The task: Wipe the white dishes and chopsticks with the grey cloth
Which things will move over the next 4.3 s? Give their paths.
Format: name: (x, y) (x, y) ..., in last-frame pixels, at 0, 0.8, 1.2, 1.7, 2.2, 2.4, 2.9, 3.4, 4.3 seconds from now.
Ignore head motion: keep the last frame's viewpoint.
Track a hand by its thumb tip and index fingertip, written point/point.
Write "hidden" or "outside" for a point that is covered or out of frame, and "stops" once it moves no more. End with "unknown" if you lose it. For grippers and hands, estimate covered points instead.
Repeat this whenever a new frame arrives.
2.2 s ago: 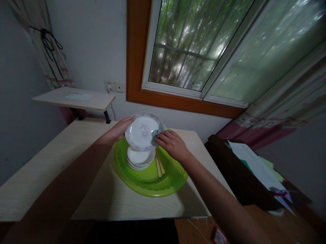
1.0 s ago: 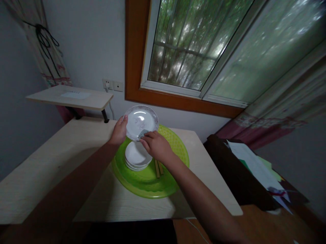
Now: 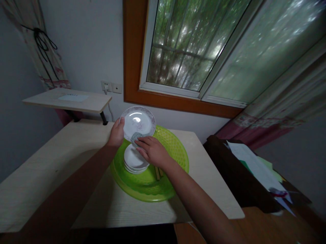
grey cloth: (137, 138) (137, 139) (146, 133) (139, 137) (147, 135) (151, 133) (146, 134) (148, 130) (145, 132)
left hand: (123, 118)/(128, 118) (122, 118)/(128, 118) (122, 118)/(127, 117) (122, 117)/(127, 118) (130, 124)/(131, 117) (128, 121)/(134, 119) (127, 119)/(129, 118) stops
right hand: (138, 149)/(135, 142) (139, 151)/(135, 143) (145, 144)/(142, 138) (142, 148)/(138, 141) (148, 142)/(146, 141) (153, 139)/(150, 139) (146, 147)/(143, 140) (147, 142)/(145, 136) (145, 143)/(143, 137)

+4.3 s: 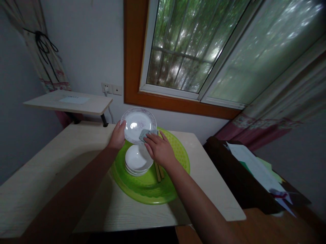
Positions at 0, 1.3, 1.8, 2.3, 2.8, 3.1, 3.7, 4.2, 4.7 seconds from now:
white plate with floral rim: (139, 126) (138, 126) (138, 125) (139, 125) (139, 125) (139, 125) (140, 127) (140, 130) (140, 134)
grey cloth: (146, 134) (141, 137) (144, 136) (133, 142) (146, 134) (135, 140) (144, 138) (149, 139) (154, 137)
left hand: (126, 120)/(129, 119) (126, 121)/(129, 119) (126, 120)/(128, 119) (126, 120)/(129, 120) (126, 120)/(129, 119) (126, 120)/(129, 119) (128, 122)/(130, 120) (131, 125)/(138, 125) (132, 123)/(137, 124)
right hand: (146, 145)/(144, 139) (142, 149)/(140, 142) (144, 147)/(142, 140) (137, 155)/(133, 145) (145, 144)/(144, 138) (136, 155)/(133, 142) (145, 146)/(143, 139) (149, 146)/(149, 145) (155, 146)/(154, 146)

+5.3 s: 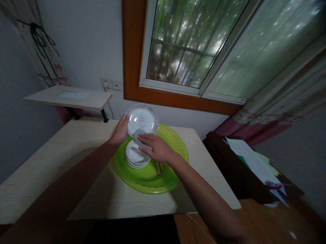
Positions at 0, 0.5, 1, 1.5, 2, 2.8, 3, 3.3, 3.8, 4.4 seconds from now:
white plate with floral rim: (142, 121) (143, 122) (143, 120) (141, 120) (140, 120) (140, 122) (140, 122) (141, 122) (145, 126) (145, 128)
grey cloth: (139, 136) (152, 129) (137, 134) (150, 127) (135, 132) (148, 130) (152, 128) (150, 129) (139, 131) (154, 125)
left hand: (128, 114)/(133, 114) (130, 115)/(134, 115) (130, 114)/(133, 114) (129, 117)/(130, 114) (129, 116)/(130, 113) (127, 115)/(136, 115) (129, 117)/(137, 117) (130, 117)/(138, 117) (135, 118)/(145, 123) (134, 119)/(142, 120)
right hand: (139, 148)/(137, 138) (152, 138)/(152, 132) (136, 146)/(133, 135) (145, 137)/(148, 132) (136, 143)/(133, 135) (151, 135)/(146, 134) (155, 132)/(150, 131) (153, 137)/(148, 133) (138, 146)/(135, 133) (151, 130)/(153, 130)

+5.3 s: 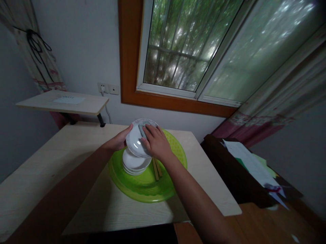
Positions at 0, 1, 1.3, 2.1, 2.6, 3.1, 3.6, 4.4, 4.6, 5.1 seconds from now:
white plate with floral rim: (143, 138) (143, 134) (144, 135) (144, 138) (143, 133) (144, 134) (144, 134) (142, 130) (142, 130) (136, 134)
grey cloth: (144, 130) (134, 135) (133, 135) (149, 130) (143, 142) (132, 133) (150, 127) (138, 146) (144, 144) (148, 142)
left hand: (133, 126)/(142, 127) (131, 124)/(141, 127) (132, 124)/(140, 127) (133, 126)/(142, 127) (130, 123)/(139, 125) (129, 123)/(141, 128) (132, 125)/(140, 125) (131, 125)/(137, 123) (132, 126)/(136, 123) (127, 123)/(135, 124)
right hand: (142, 139)/(143, 128) (136, 147)/(131, 139) (133, 146)/(131, 136) (152, 130)/(150, 127) (144, 148)/(142, 144) (132, 144)/(128, 135) (145, 132)/(148, 124) (140, 157)/(136, 145) (147, 152)/(143, 145) (149, 149)/(148, 147)

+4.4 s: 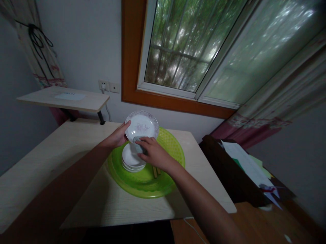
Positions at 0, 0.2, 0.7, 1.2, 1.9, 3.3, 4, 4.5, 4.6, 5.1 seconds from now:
white plate with floral rim: (142, 128) (142, 128) (136, 132) (138, 129) hidden (139, 125) (137, 124) (136, 127) (137, 128) (144, 135)
grey cloth: (138, 144) (143, 142) (147, 139) (149, 136) (137, 141) (148, 135) (136, 143) (159, 130) stops
left hand: (131, 122)/(137, 121) (132, 124)/(136, 121) (127, 121)/(135, 121) (127, 118)/(132, 117) unknown
right hand: (139, 154)/(135, 142) (146, 149)/(142, 143) (149, 147)/(147, 145) (150, 144)/(147, 141) (142, 149)/(136, 144) (148, 143)/(146, 136) (139, 148)/(135, 141) (160, 130)/(158, 129) (159, 130)/(155, 130) (155, 135)/(153, 135)

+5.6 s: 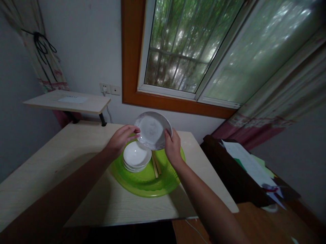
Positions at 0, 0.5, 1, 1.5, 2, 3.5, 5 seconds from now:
white plate with floral rim: (153, 131) (142, 135) (140, 133) (143, 137) (144, 130) (143, 126) (143, 130)
grey cloth: (157, 130) (157, 128) (148, 130) (165, 133) (160, 122) (144, 129) (140, 130)
left hand: (135, 128)/(137, 129) (140, 128)/(143, 125) (137, 133)/(133, 124) (137, 138)/(133, 128) (137, 133)/(133, 123) (139, 135)/(135, 129) (138, 137)/(136, 132)
right hand: (166, 131)/(162, 133) (154, 143)/(149, 135) (146, 149)/(145, 143) (170, 130)/(176, 125) (153, 125)/(161, 115) (145, 133)/(141, 122) (144, 136)/(138, 127)

